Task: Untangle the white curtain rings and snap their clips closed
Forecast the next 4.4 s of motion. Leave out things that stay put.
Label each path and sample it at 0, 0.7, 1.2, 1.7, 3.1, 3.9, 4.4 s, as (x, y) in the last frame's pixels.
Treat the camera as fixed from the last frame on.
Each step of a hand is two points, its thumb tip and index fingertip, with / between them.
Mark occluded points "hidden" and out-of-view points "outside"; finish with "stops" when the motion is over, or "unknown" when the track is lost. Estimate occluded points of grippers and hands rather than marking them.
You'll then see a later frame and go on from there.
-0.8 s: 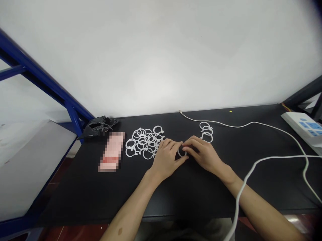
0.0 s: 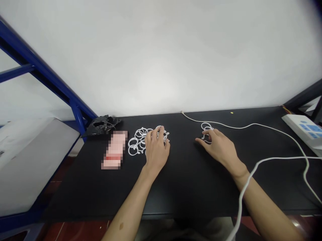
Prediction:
white curtain ring: (207, 139) (181, 145) (183, 148) (184, 148) hidden hidden hidden
white curtain ring: (208, 131) (208, 131) (208, 131) (208, 131) (185, 147) hidden hidden
white curtain ring: (206, 126) (206, 126) (206, 126) (206, 126) (206, 126) (195, 132) (183, 140)
left hand: (167, 139)/(165, 128) (181, 149)/(182, 137) (186, 153)/(183, 142) (187, 154)/(185, 143) (186, 153)/(185, 141) (163, 138)/(161, 127) (180, 148)/(179, 135)
right hand: (198, 139)/(203, 134) (188, 147)/(183, 145) (187, 147)/(185, 145) (188, 145)/(187, 147) (188, 144)/(187, 144) (192, 139)/(196, 133) (191, 143)/(187, 140)

